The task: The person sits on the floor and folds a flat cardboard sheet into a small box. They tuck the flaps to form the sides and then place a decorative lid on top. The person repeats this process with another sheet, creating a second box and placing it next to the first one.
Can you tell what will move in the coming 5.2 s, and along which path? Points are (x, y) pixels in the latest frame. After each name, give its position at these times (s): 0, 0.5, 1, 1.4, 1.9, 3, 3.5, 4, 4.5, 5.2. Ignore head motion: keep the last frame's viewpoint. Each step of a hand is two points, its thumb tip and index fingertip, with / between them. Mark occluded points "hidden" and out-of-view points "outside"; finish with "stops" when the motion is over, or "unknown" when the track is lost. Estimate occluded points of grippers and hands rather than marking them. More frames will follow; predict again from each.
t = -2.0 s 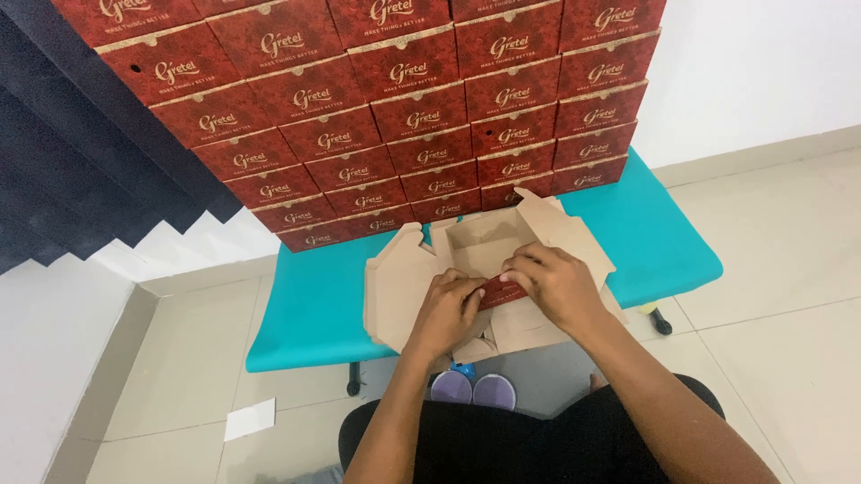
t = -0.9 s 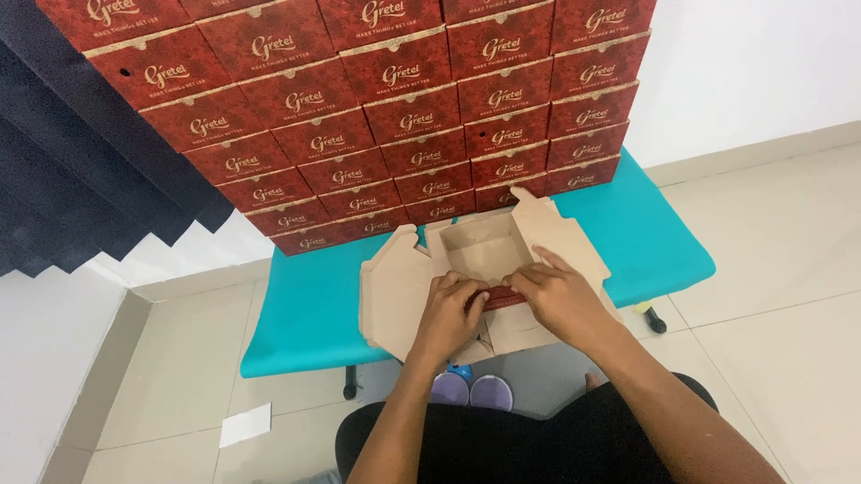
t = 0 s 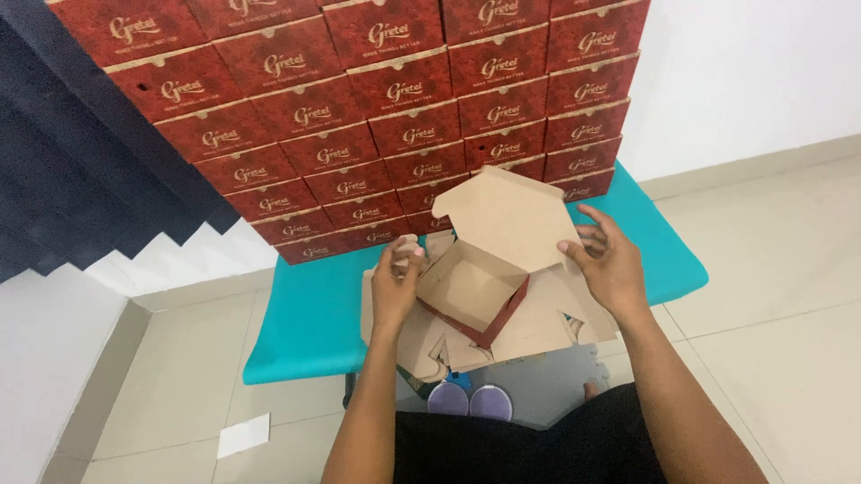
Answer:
red and tan folding cardboard box: (476, 285) (475, 273) (477, 277) (487, 276) (488, 278) (377, 271) (307, 275) stops
red and tan folding cardboard box: (518, 323) (518, 323) (518, 323) (518, 323) (518, 323) (518, 323) (518, 323) (518, 323) (445, 279) (476, 284)
left hand: (419, 251)/(402, 239) (420, 248)/(423, 242) (426, 275)/(427, 247) (454, 296)/(447, 259) (456, 308)/(459, 283) (336, 286)/(332, 275) (268, 288)/(267, 283) (263, 284)/(262, 282) (462, 386)/(461, 346) (452, 306)/(459, 310)
right hand: (559, 247)/(580, 208) (531, 241)/(531, 229) (515, 275)/(519, 248) (518, 287)/(514, 246) (517, 298)/(504, 282) (403, 284)/(417, 251) (329, 283)/(342, 258) (331, 277)/(342, 252) (528, 364)/(493, 326) (523, 331)/(525, 330)

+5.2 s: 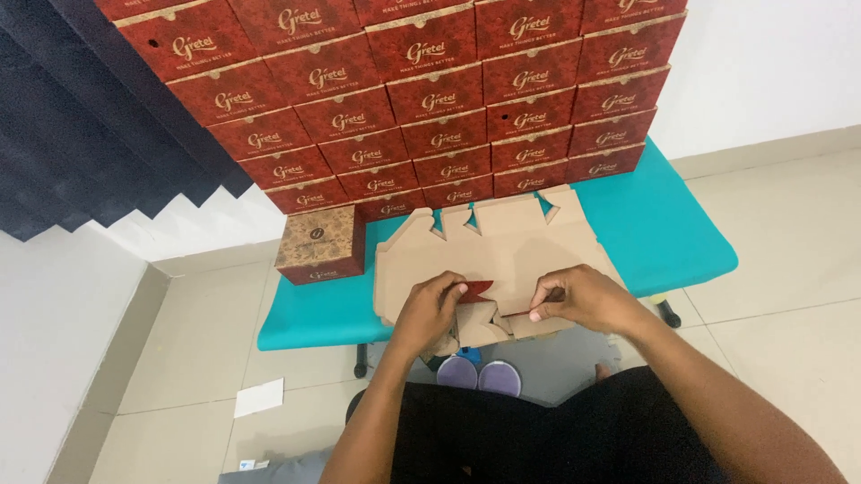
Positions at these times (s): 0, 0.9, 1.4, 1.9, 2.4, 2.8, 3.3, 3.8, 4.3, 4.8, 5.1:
red and tan folding cardboard box: (492, 269) (496, 254) (499, 248) (499, 245) (517, 242) (522, 242) (528, 248) (529, 250) (536, 251) (542, 244) (536, 240)
left hand: (463, 286)/(470, 290) (457, 269)/(465, 271) (470, 284)/(478, 285) (499, 273)/(503, 271) (514, 271)/(513, 272) (525, 278)/(525, 275) (528, 281)/(533, 278) (510, 281)/(522, 269) (503, 282)/(518, 273) stops
right hand: (536, 314)/(538, 313) (539, 332)/(527, 307) (532, 264)/(525, 273) (522, 267)/(510, 275) (531, 271)/(515, 274) (533, 273)/(517, 270) (537, 278)/(513, 254) (625, 353)/(592, 288) (615, 317)/(600, 301) (561, 266)/(559, 271) (568, 276)/(567, 281)

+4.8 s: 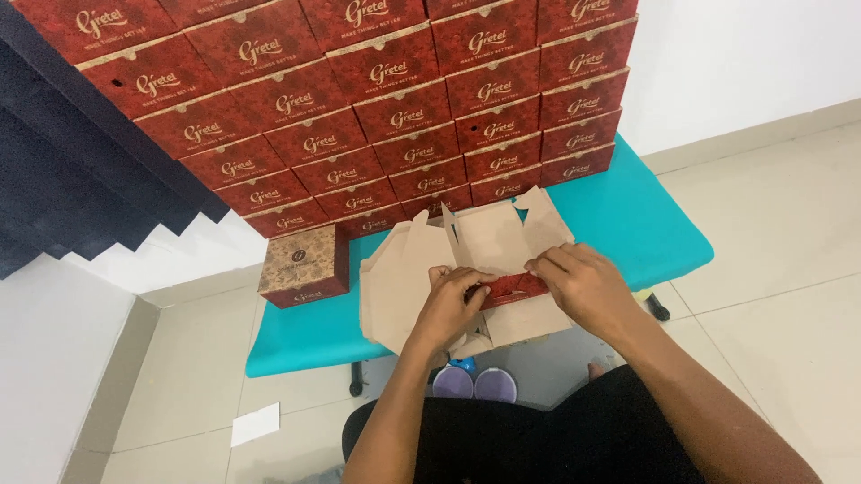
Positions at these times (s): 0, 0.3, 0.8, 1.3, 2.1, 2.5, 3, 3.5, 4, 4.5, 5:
left hand: (486, 288)/(496, 281) (487, 286)/(496, 277) (494, 288)/(505, 277) (492, 289)/(505, 286) (424, 310)/(455, 290) (434, 285)/(439, 283) (425, 282)/(429, 277) (444, 270)/(443, 263) (462, 283)/(466, 267) (469, 283)/(473, 271) (486, 293)/(487, 282)
right hand: (539, 270)/(537, 274) (546, 279)/(545, 284) (516, 285)/(513, 286) (526, 303)/(521, 303) (488, 318)/(465, 291) (496, 331)/(479, 304) (510, 270)/(498, 273) (493, 264)/(479, 265) (505, 274)/(479, 265) (507, 258)/(508, 260) (515, 278)/(508, 276)

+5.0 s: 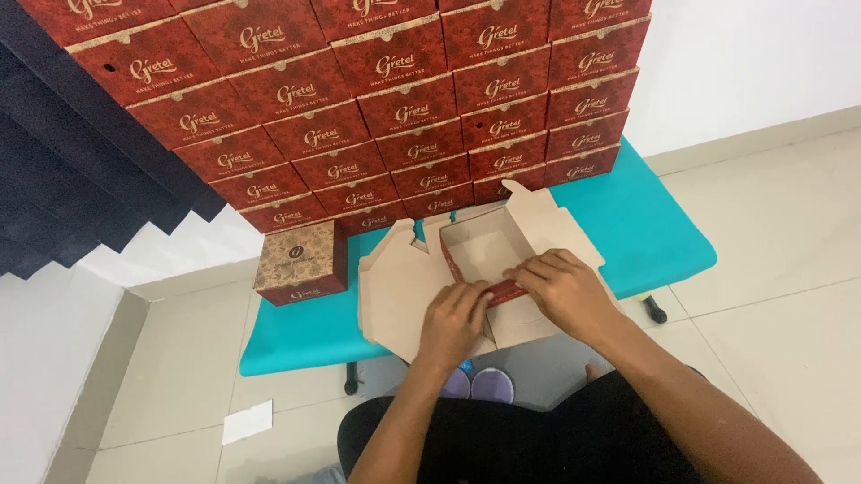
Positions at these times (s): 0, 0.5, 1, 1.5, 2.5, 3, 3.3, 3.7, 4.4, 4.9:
red and tan folding cardboard box: (490, 255) (492, 285) (483, 255) (486, 280) (481, 270) (478, 264) (485, 262) (488, 261) (409, 238) (282, 241)
left hand: (491, 295)/(492, 285) (425, 230)/(401, 222) (413, 224)/(412, 206) (450, 285)/(437, 266) (456, 302)/(456, 285) (454, 291)/(432, 255) (447, 277)/(438, 263) (456, 280)/(439, 260) (361, 271)/(351, 249) (222, 246)/(238, 240)
right hand: (520, 281)/(513, 279) (544, 263)/(551, 245) (554, 210)/(556, 183) (526, 251)/(523, 225) (521, 282)/(512, 269) (524, 269)/(515, 245) (520, 264)/(520, 233) (517, 262)/(520, 232) (439, 248)/(446, 220) (296, 252)/(319, 227)

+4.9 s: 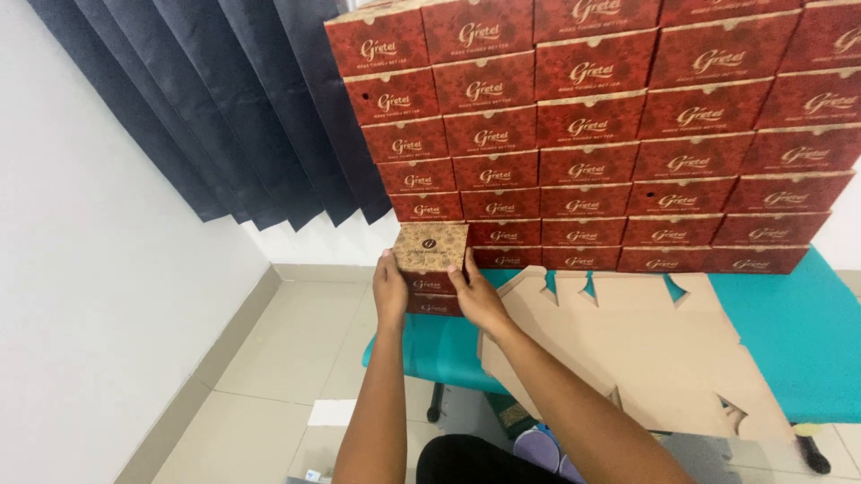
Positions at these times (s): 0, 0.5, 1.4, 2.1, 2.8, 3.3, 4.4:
red and tan folding cardboard box: (619, 350) (619, 350) (643, 340) (642, 339) (645, 322) stops
left hand: (388, 246)/(395, 245) (395, 254)/(381, 249) (585, 389)/(593, 385) (583, 373)/(580, 362) (598, 337)/(595, 334) (621, 335)/(618, 331) (613, 339)/(629, 335)
right hand: (450, 267)/(467, 251) (474, 268)/(491, 253) (670, 358)/(660, 360) (687, 359)/(673, 352) (645, 345)/(638, 335) (642, 347)/(635, 339) (726, 386)/(712, 361)

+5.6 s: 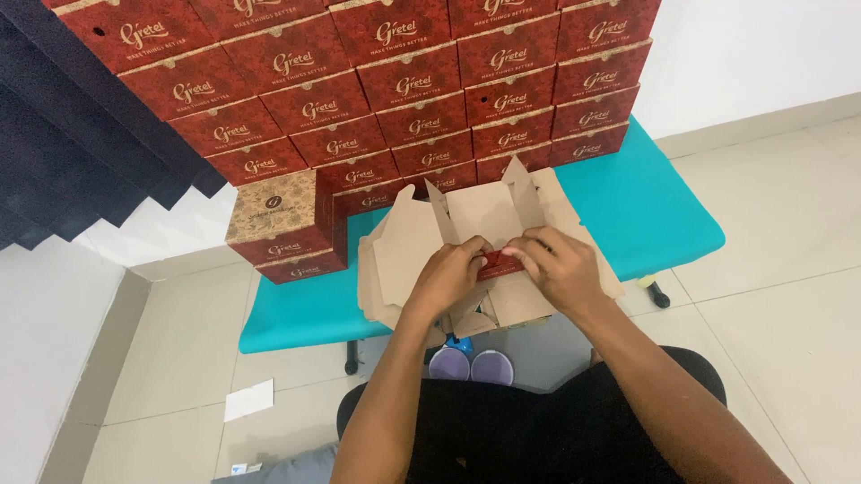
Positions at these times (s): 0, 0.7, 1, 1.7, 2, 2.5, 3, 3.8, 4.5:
red and tan folding cardboard box: (484, 229) (486, 228) (490, 228) (513, 233) (521, 242) (521, 243) (504, 234) (510, 227) (497, 223)
left hand: (480, 263)/(490, 257) (492, 270)/(500, 265) (497, 269)/(505, 270) (484, 284)/(487, 267) (515, 314)/(518, 291) (486, 307)/(497, 286) (455, 278)/(459, 274) (474, 258)/(475, 250) (478, 257)/(478, 233)
right hand: (510, 246)/(515, 248) (523, 262)/(517, 262) (523, 268)/(520, 266) (504, 249)/(486, 214) (544, 253)/(522, 247) (544, 319)/(515, 289) (520, 261)/(514, 268) (528, 230)/(523, 238) (505, 245)/(495, 250)

